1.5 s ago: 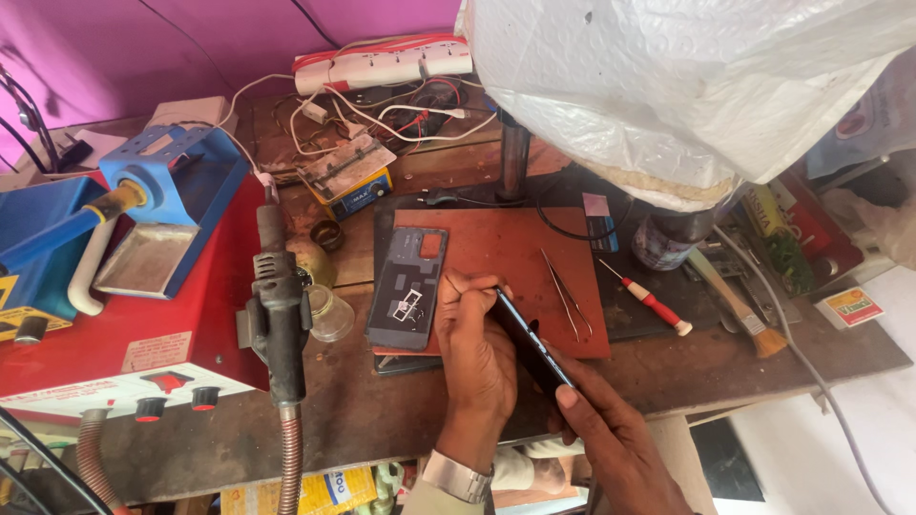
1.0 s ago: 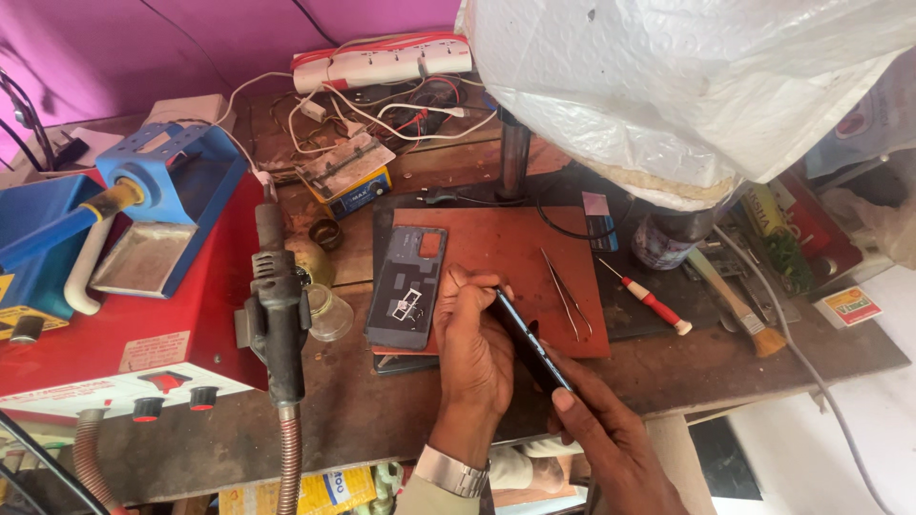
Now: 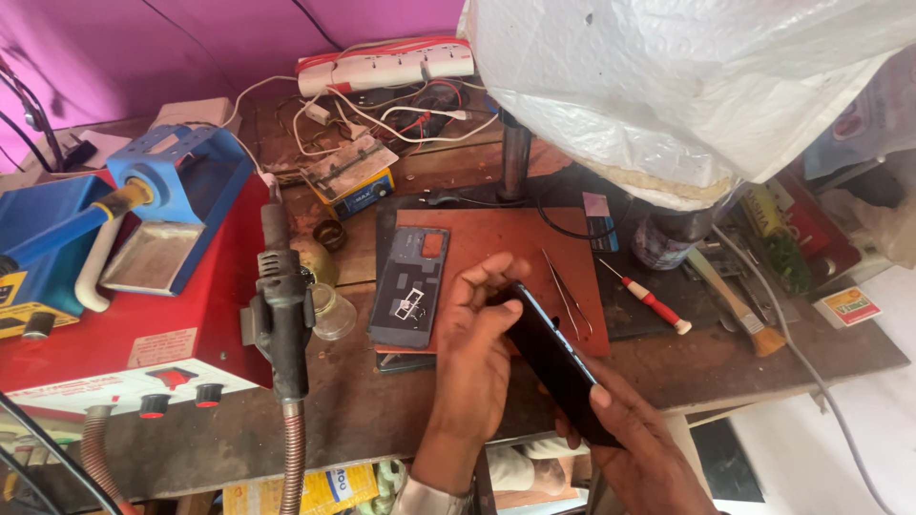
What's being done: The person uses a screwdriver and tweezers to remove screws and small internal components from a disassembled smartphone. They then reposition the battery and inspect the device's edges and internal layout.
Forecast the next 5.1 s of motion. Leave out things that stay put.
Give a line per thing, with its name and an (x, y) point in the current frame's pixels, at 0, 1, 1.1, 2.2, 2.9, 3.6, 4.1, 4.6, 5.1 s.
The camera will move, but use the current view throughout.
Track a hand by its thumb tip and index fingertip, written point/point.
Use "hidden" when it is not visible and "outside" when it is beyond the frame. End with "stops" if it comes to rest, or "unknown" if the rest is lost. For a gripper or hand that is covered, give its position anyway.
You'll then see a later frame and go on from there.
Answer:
black smartphone with back removed: (558, 359) (530, 313) (530, 313) (531, 317) (534, 326) (535, 326) (533, 324) (533, 328) (541, 331)
left hand: (509, 304)/(505, 263) (521, 260)/(503, 241) (522, 261)/(502, 241) (540, 276)/(502, 239) (561, 297)/(511, 237) (567, 301)/(519, 239) (525, 277)/(507, 241) (530, 281)/(509, 244) (538, 287)/(518, 250)
right hand: (601, 389)/(568, 362) (599, 383)/(587, 352) (599, 383)/(588, 351) (601, 406)/(585, 380) (589, 407)/(579, 396) (580, 384)/(572, 354) (572, 358)/(566, 337) (569, 357)/(563, 334) (572, 328)/(567, 310)

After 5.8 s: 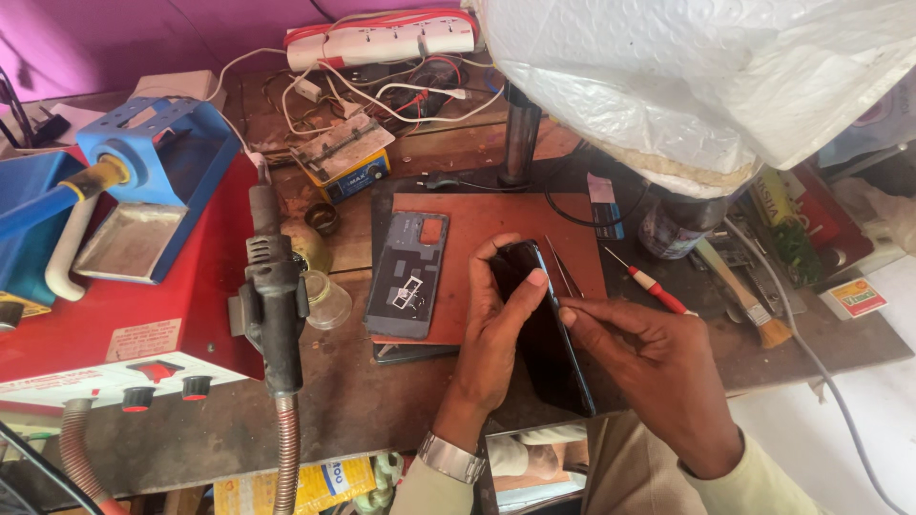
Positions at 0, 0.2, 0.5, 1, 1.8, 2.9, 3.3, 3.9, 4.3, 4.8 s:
black smartphone with back removed: (545, 330) (544, 330) (544, 330) (545, 329) (543, 329) (556, 315) (540, 313) (536, 321) stops
left hand: (535, 278)/(520, 242) (534, 279)/(519, 243) (535, 278)/(520, 242) (541, 281)/(524, 242) (531, 279)/(517, 243) (554, 263)/(515, 230) (534, 259)/(499, 233) (525, 270)/(503, 238) stops
right hand: (575, 323)/(565, 303) (575, 325)/(564, 303) (575, 320)/(562, 305) (572, 313)/(562, 298) (590, 316)/(569, 305) (664, 331)/(652, 318) (638, 307)/(621, 317) (579, 337)/(560, 324) (563, 330)/(552, 322) (562, 351)/(546, 323)

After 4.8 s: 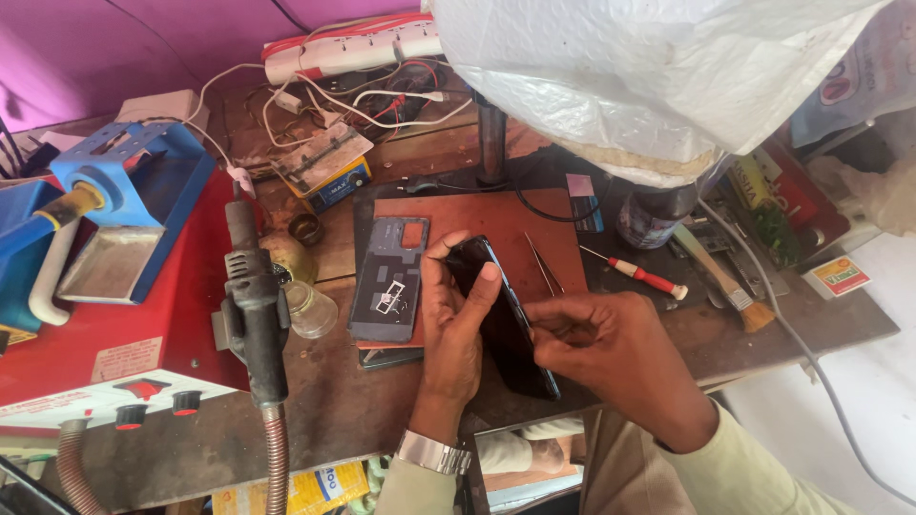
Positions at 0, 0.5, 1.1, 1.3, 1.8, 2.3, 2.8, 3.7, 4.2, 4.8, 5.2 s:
black smartphone with back removed: (505, 319) (506, 321) (502, 320) (497, 320) (498, 313) (491, 310) (485, 308) (531, 318) (532, 330) (540, 354) (539, 349)
left hand: (493, 271)/(469, 237) (491, 272)/(470, 239) (481, 276)/(461, 246) (474, 278)/(451, 251) (474, 277)/(453, 253) (454, 273)/(439, 250) (426, 270)/(428, 260) (479, 264)/(529, 279) (522, 348)/(468, 269) (440, 324)/(451, 306) (444, 318)/(451, 298)
right hand: (534, 344)/(519, 318) (557, 382)/(532, 346) (521, 361)/(529, 319) (523, 357)/(521, 322) (507, 325)/(509, 294) (498, 345)/(511, 299) (536, 371)/(554, 328) (563, 381)/(572, 327) (578, 365)/(587, 324) (568, 379)/(573, 342) (568, 377)/(573, 339)

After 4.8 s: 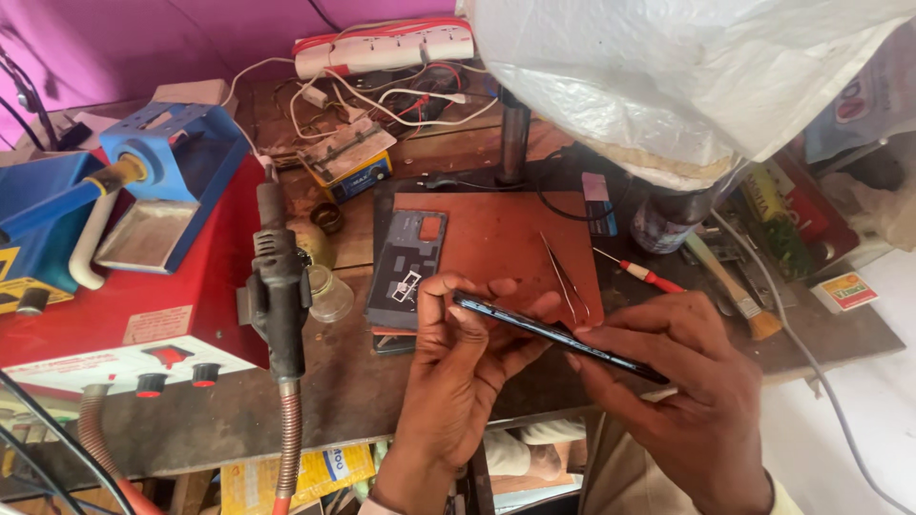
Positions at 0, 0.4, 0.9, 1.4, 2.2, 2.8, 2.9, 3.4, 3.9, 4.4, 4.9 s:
black smartphone with back removed: (558, 336) (558, 332) (530, 313) (533, 312) (518, 300) (525, 304) (529, 304) (536, 305) (548, 311) (551, 310) (559, 317)
left hand: (465, 302)/(474, 287) (468, 298)/(475, 281) (462, 293)/(457, 252) (482, 302)/(448, 240) (478, 305)/(439, 261) (468, 295)/(459, 248) (470, 293)/(465, 250) (483, 300)/(452, 242) (492, 313)/(462, 251) (467, 299)/(463, 249) (447, 315)/(469, 255)
right hand: (584, 362)/(591, 326) (583, 361)/(590, 324) (601, 363)/(612, 323) (606, 367)/(610, 329) (577, 331)/(577, 297) (595, 346)/(601, 311) (597, 347)/(603, 311) (604, 355)/(608, 319) (615, 355)/(618, 314) (617, 354)/(620, 316) (639, 374)/(628, 343)

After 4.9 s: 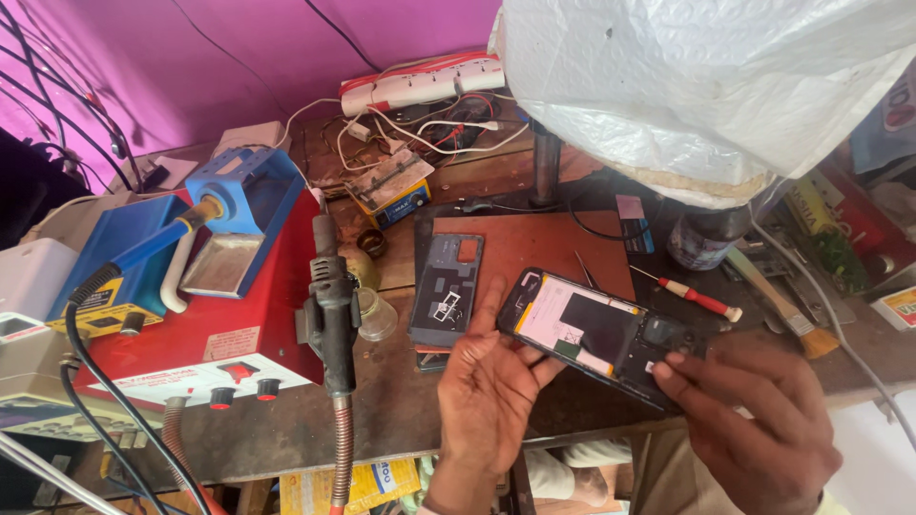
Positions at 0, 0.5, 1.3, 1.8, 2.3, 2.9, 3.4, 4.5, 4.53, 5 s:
black smartphone with back removed: (598, 338) (601, 341) (604, 340) (586, 342) (561, 330) (554, 348) (548, 331) (543, 328) (542, 328) (569, 329)
left hand: (488, 336)/(507, 276) (508, 343)/(497, 280) (541, 362)/(490, 276) (550, 341)/(551, 310) (560, 363)/(560, 328) (541, 348)/(535, 311) (526, 329)/(524, 295) (519, 326)/(516, 296) (520, 327)/(516, 296) (558, 324)/(533, 289)
right hand: (685, 396)/(671, 364) (689, 401)/(675, 372) (686, 402)/(677, 376) (656, 412)/(637, 387) (539, 399)/(503, 318) (589, 356)/(572, 287) (639, 429)/(616, 338) (633, 454)/(616, 369) (632, 451)/(618, 366) (596, 389)/(593, 318)

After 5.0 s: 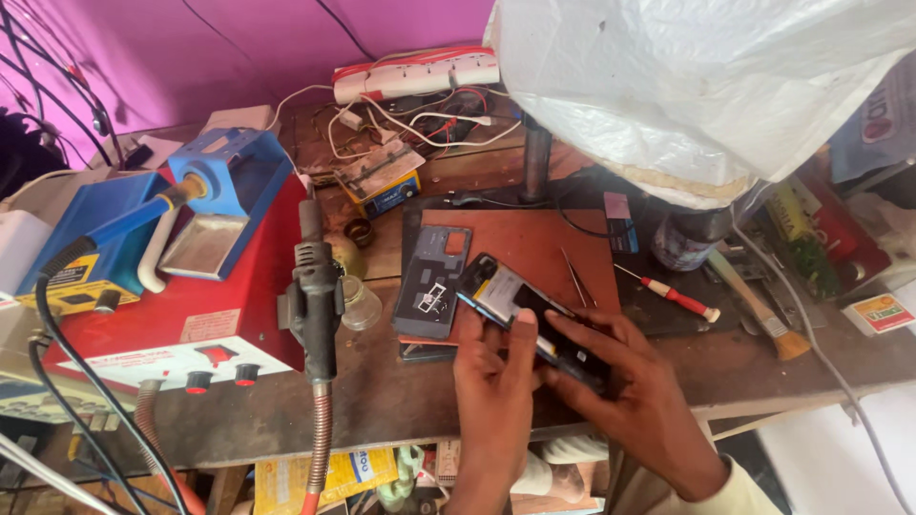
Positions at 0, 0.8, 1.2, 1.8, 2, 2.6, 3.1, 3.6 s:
black smartphone with back removed: (535, 323) (566, 322) (564, 323) (562, 324) (561, 325) (556, 330) (511, 365) (514, 363)
metal tweezers: (577, 280) (577, 280) (577, 280) (577, 280) (577, 280) (577, 280) (577, 280) (553, 269)
left hand: (524, 317)/(502, 284) (473, 306)/(471, 281) (473, 302)/(472, 279) (477, 304)/(473, 281) (478, 304)/(472, 282) (548, 334)/(539, 305) (502, 355)/(479, 316) (504, 347)/(492, 316)
right hand: (559, 382)/(559, 313) (596, 354)/(574, 327) (593, 353)/(572, 323) (590, 357)/(571, 324) (589, 359)/(569, 323) (585, 370)/(575, 319) (603, 308)/(597, 270) (562, 284)/(560, 255)

